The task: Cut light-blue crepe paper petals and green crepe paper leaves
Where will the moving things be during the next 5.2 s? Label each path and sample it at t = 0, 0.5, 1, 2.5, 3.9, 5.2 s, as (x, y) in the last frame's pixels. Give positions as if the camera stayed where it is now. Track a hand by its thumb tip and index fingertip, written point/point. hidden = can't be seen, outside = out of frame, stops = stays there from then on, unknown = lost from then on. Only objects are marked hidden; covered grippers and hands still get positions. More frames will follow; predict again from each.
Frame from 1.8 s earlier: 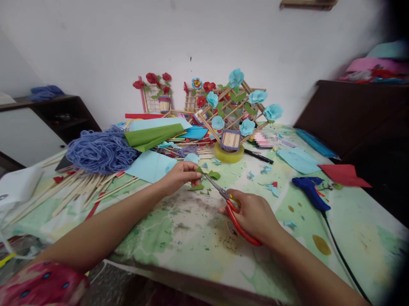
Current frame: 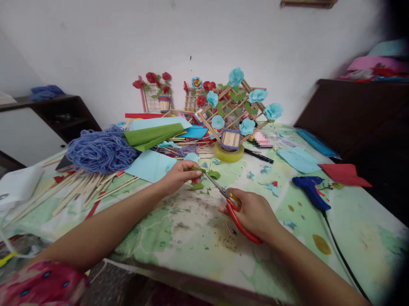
scissors with red and yellow handles: (228, 198) (228, 198) (228, 198) (244, 185) stops
small green crepe paper leaf piece: (198, 170) (198, 172) (198, 175) (218, 196) (216, 188) (218, 191)
left hand: (203, 173)/(199, 176) (203, 177)/(200, 179) (205, 180)/(200, 182) (220, 193)/(218, 198) (215, 190)/(213, 188) (220, 194)/(215, 193)
right hand: (222, 204)/(228, 200) (222, 207)/(226, 197) (223, 207)/(226, 198) (220, 199)/(222, 199) (228, 194)/(226, 190) (222, 195)/(223, 203)

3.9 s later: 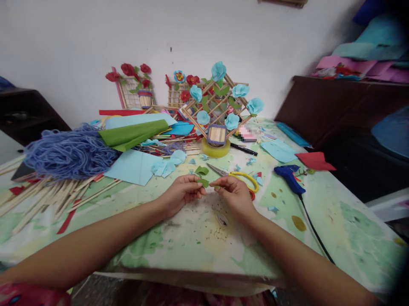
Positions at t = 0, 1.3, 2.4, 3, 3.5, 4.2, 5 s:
small green crepe paper leaf piece: (204, 183) (206, 186) (211, 190) (210, 189) (208, 186) (208, 190) (207, 193)
left hand: (204, 185)/(202, 184) (208, 188)/(203, 188) (208, 192)/(211, 190) (211, 193)/(212, 195) (212, 191)/(208, 193) (209, 191)/(207, 192) (208, 190)/(206, 201)
right hand: (216, 188)/(214, 184) (211, 190)/(211, 197) (214, 194)/(218, 202) (216, 183)/(214, 200) (211, 189)/(214, 194) (211, 192)/(213, 201) (209, 193)/(212, 202)

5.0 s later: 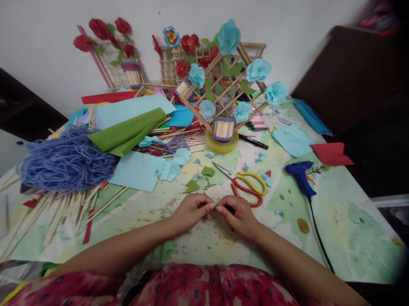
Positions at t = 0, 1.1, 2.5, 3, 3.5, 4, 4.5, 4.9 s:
scissors with red and yellow handles: (238, 180) (236, 179) (235, 174) (231, 179) (236, 179) (232, 181) (226, 184) (221, 194)
small green crepe paper leaf piece: (215, 207) (212, 193) (224, 195) (226, 196) (224, 195) (220, 193) (201, 176) (195, 173)
left hand: (216, 206)/(215, 214) (212, 196)/(209, 194) (224, 192)/(223, 195) (228, 197)/(228, 199) (227, 197)/(222, 196) (227, 199)/(223, 198) (208, 180)/(205, 180) (203, 177)/(199, 175)
right hand: (218, 208)/(220, 214) (239, 185)/(238, 184) (226, 191)/(239, 177) (224, 195)/(237, 183) (226, 194)/(240, 183) (224, 195)/(238, 185) (225, 199)/(226, 178) (221, 207)/(220, 181)

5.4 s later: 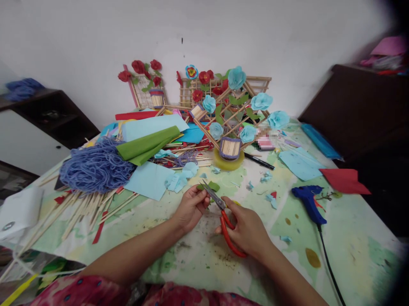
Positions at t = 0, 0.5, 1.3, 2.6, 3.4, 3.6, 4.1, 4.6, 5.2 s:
scissors with red and yellow handles: (224, 212) (224, 213) (226, 212) (227, 209) (227, 210) (227, 211) (227, 212) (229, 206) (236, 200)
small green crepe paper leaf piece: (201, 187) (201, 187) (200, 185) (201, 184) (201, 185) (202, 185) (201, 188) (206, 193) (212, 203)
left hand: (209, 192)/(206, 189) (208, 191)/(206, 189) (206, 191)/(204, 191) (205, 188)/(203, 188) (203, 189)/(202, 189) (203, 189)/(202, 189) (204, 193)/(202, 194) (206, 193)/(203, 194) (215, 206)/(213, 201)
right hand: (221, 224)/(220, 198) (221, 225)/(220, 200) (226, 223)/(220, 201) (225, 223)/(224, 200) (227, 222)/(221, 202) (227, 221)/(221, 203) (225, 223)/(222, 202) (227, 214)/(229, 198) (228, 209)/(232, 193)

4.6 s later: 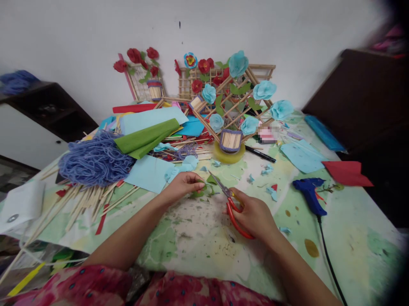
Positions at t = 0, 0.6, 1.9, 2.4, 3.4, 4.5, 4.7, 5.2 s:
scissors with red and yellow handles: (229, 198) (236, 193) (228, 202) (228, 202) (228, 203) (239, 199) (237, 198) (229, 203)
small green crepe paper leaf piece: (206, 185) (213, 195) (206, 183) (205, 183) (204, 182) (224, 208) (223, 207) (205, 181)
left hand: (206, 185)/(203, 186) (215, 199)/(214, 193) (208, 186)/(206, 182) (208, 186)/(206, 182) (207, 187)/(205, 187) (222, 209)/(226, 204) (220, 204)/(220, 204) (207, 184)/(203, 179)

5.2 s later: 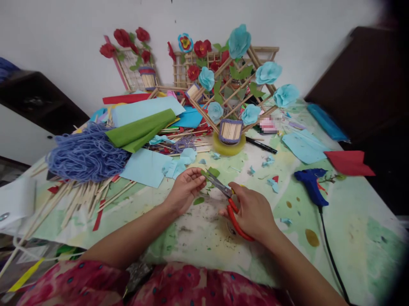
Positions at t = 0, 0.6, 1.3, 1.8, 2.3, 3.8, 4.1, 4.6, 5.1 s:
scissors with red and yellow handles: (230, 196) (231, 196) (230, 197) (229, 198) (229, 199) (239, 184) (240, 181) (241, 182) (243, 184)
small green crepe paper leaf piece: (204, 174) (206, 176) (205, 175) (205, 174) (203, 174) (205, 179) (203, 179) (197, 186) (197, 186)
left hand: (206, 178)/(202, 172) (208, 181)/(204, 175) (208, 180)/(205, 177) (207, 178)/(205, 177) (206, 177)/(204, 178) (205, 179)/(203, 179) (205, 178)/(202, 180) (198, 201)/(195, 201) (193, 191)/(191, 197)
right hand: (226, 206)/(229, 186) (225, 207)/(228, 185) (225, 207)/(227, 187) (225, 208)/(226, 189) (225, 208)/(226, 190) (236, 192)/(243, 180) (241, 189)/(247, 178) (241, 189)/(246, 176) (243, 189)/(247, 181)

